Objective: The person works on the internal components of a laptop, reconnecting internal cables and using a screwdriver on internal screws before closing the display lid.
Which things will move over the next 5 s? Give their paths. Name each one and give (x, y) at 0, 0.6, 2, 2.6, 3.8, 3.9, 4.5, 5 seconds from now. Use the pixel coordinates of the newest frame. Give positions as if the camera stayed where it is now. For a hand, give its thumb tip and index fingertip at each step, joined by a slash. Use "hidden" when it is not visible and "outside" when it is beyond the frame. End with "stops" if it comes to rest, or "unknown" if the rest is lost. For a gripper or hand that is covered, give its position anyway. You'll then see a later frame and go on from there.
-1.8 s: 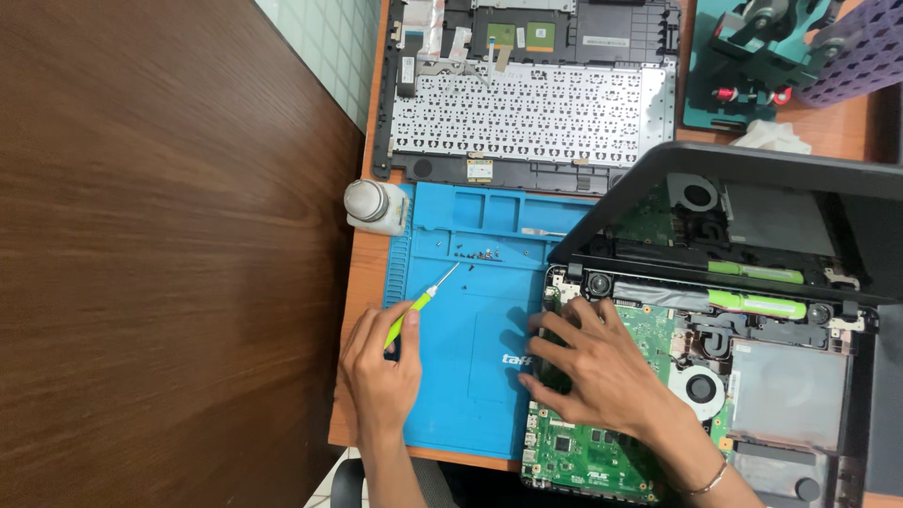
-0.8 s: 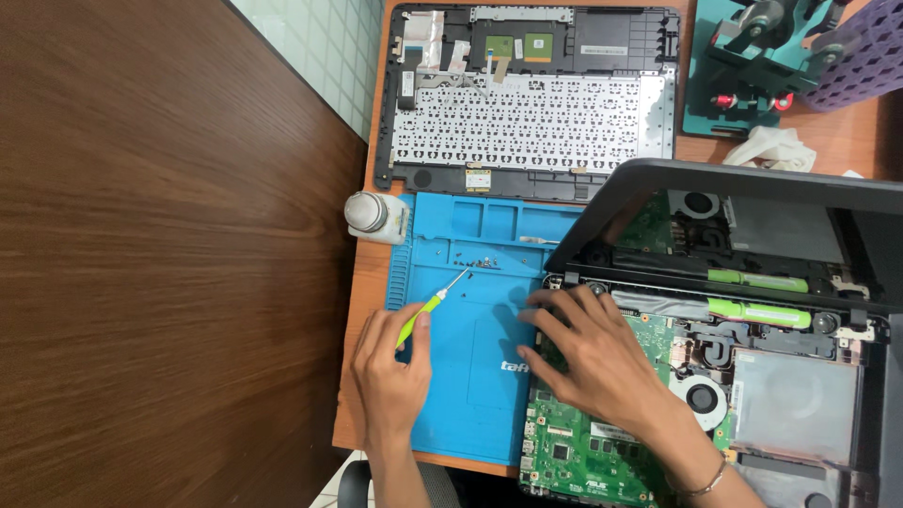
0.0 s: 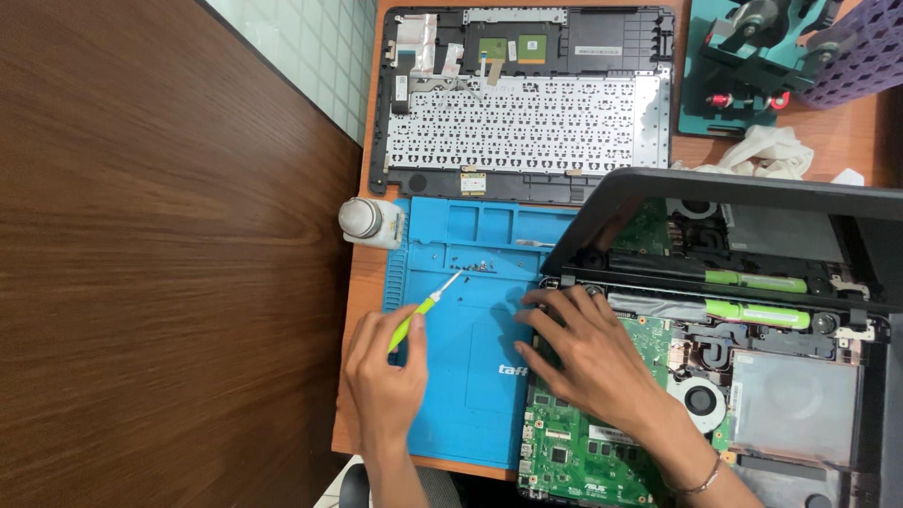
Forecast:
green-handled screwdriver: (425, 306) (444, 303) (442, 308) (421, 304) (414, 317) (418, 318) (443, 332) (502, 349)
tiny screw: hidden hidden hidden hidden hidden hidden (492, 293) (558, 318)
left hand: (417, 318)/(413, 307) (440, 312)/(437, 303) (437, 318)/(433, 307) (414, 315)/(413, 304) (407, 327)/(406, 315) (410, 328)/(409, 316) (430, 345)/(429, 331) (490, 359)/(488, 346)
right hand: (522, 351)/(527, 323) (523, 351)/(526, 324) (485, 324)/(488, 268) (487, 325)/(491, 272) (482, 322)/(480, 268) (484, 327)/(483, 280) (502, 323)/(501, 288) (563, 323)/(559, 313)

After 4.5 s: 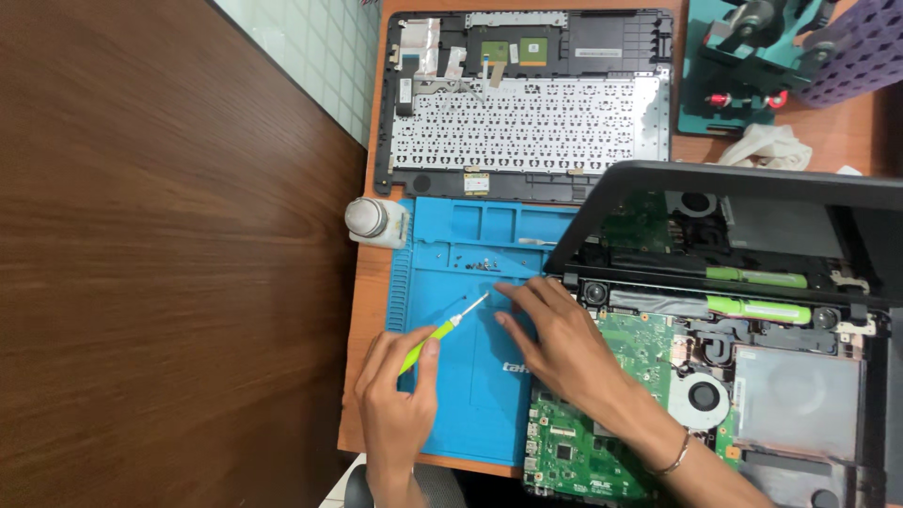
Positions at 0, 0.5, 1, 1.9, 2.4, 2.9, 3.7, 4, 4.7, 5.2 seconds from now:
green-handled screwdriver: (443, 330) (501, 346) (548, 349) (605, 351) (686, 359) (832, 375) hidden hidden hidden hidden
tiny screw: (491, 292) (554, 315) (605, 321) (661, 334) (734, 354) hidden hidden hidden hidden hidden
left hand: (431, 343)/(430, 330) (489, 356)/(487, 343) (533, 356)/(532, 346) (585, 357)/(585, 346) (665, 368)/(665, 349) (816, 391)/(803, 372) (834, 341)/(851, 337) (844, 340)/(861, 333) (858, 334)/(864, 322) (854, 340)/(871, 331)
right hand: (500, 321)/(499, 286) (560, 319)/(556, 310) (603, 330)/(603, 321) (658, 337)/(655, 329) (727, 359)/(728, 347) (792, 379)/(799, 363) (843, 347)/(878, 302) (845, 346)/(881, 301) (841, 342)/(879, 301) (848, 343)/(882, 300)

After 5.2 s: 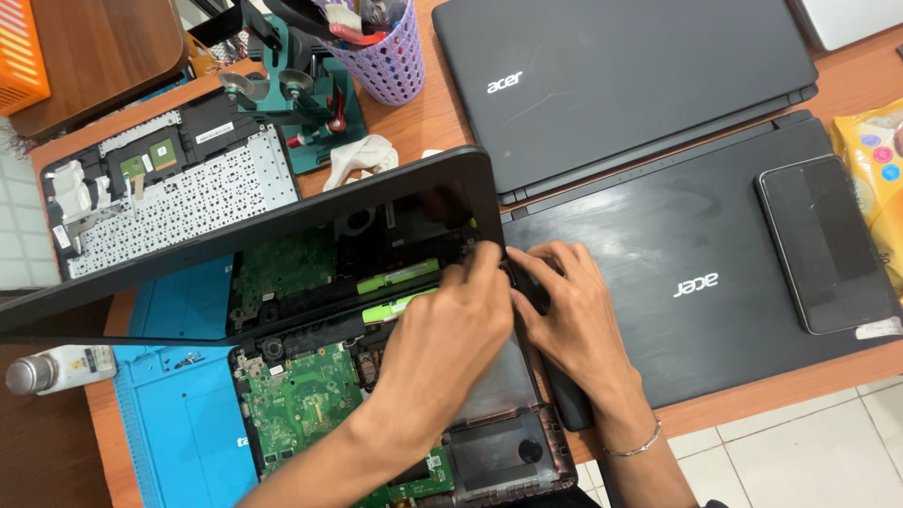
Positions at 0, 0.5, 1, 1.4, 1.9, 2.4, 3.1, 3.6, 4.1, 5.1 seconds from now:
left hand: (468, 304)/(469, 293) (471, 301)/(471, 289) (469, 303)/(470, 306) (464, 302)/(466, 275) (471, 294)/(468, 295) (482, 299)/(481, 297) (481, 291)/(483, 283) (474, 291)/(475, 281) (466, 291)/(472, 273) (461, 305)/(474, 285)

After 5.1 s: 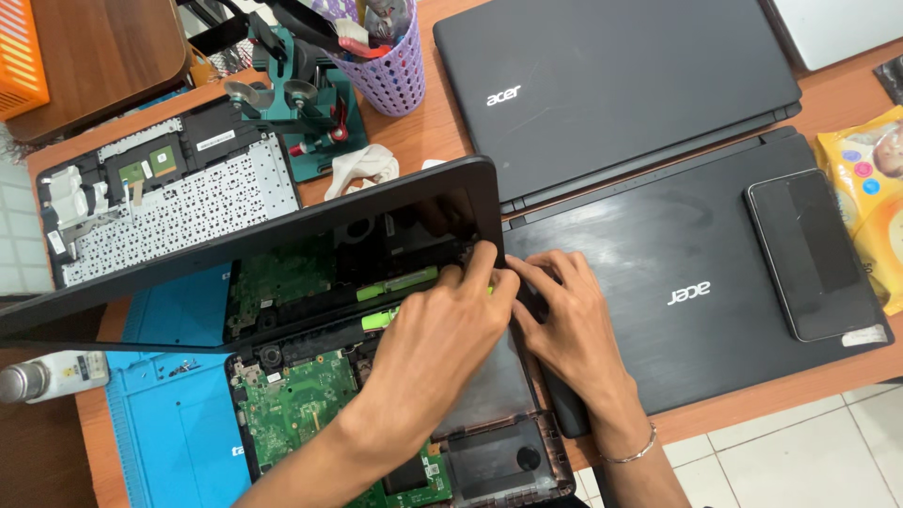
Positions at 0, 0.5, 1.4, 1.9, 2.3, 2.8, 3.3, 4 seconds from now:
left hand: (462, 309)/(475, 289) (445, 316)/(447, 302) (447, 319)/(449, 304) (443, 330)/(452, 310) (462, 331)/(471, 307) (465, 331)/(470, 311) (460, 312)/(457, 299) (464, 338)/(477, 310)

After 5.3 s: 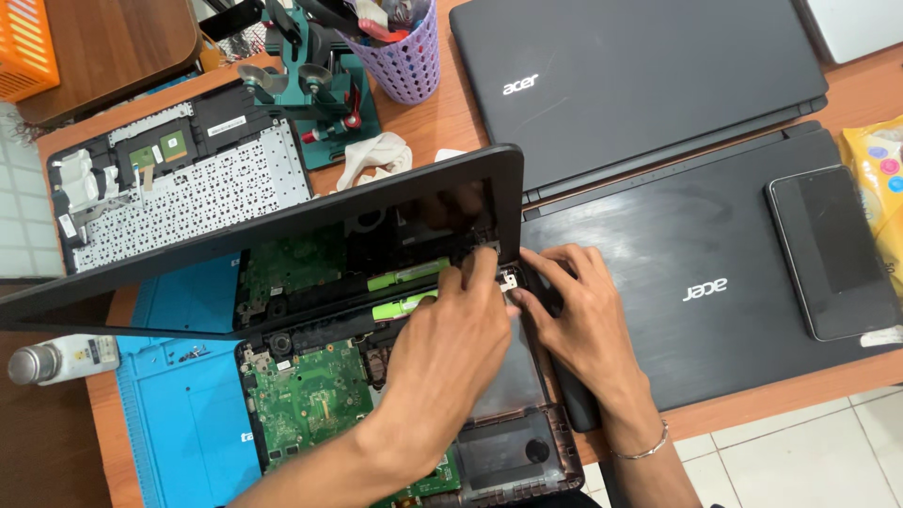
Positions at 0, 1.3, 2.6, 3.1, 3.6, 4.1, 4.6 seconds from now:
left hand: (488, 301)/(472, 289) (467, 319)/(474, 285) (469, 317)/(469, 302) (468, 320)/(466, 306) (458, 336)/(470, 303) (477, 315)/(473, 295) (460, 339)/(462, 319)

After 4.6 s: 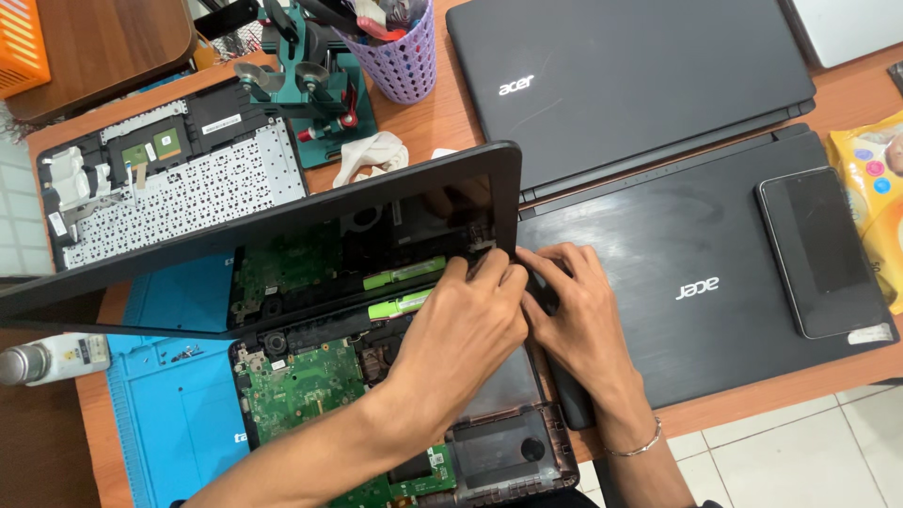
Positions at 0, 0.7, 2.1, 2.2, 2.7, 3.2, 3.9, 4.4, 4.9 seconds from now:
green-handled screwdriver: hidden hidden (262, 403) (238, 426) (206, 435) (106, 390) (79, 359) (115, 442) (180, 505)
black ASUS laptop's display lid: (320, 246) (320, 246) (320, 246) (320, 246) (320, 246) (320, 246) (321, 283) (376, 366) (416, 412)
left hand: (459, 337)/(462, 317) (475, 318)/(471, 307) (259, 414)/(250, 402) (237, 438)/(226, 429) (198, 451)/(209, 440) (135, 373)/(135, 336) (107, 351)/(125, 352) (169, 425)/(158, 411) (212, 506)/(219, 468)
right hand: (521, 293)/(520, 248) (524, 294)/(522, 249) (460, 341)/(470, 330) (430, 355)/(436, 343) (357, 380)/(367, 352) (524, 250)/(551, 206) (582, 210)/(568, 220) (593, 308)/(586, 296) (613, 377)/(608, 357)

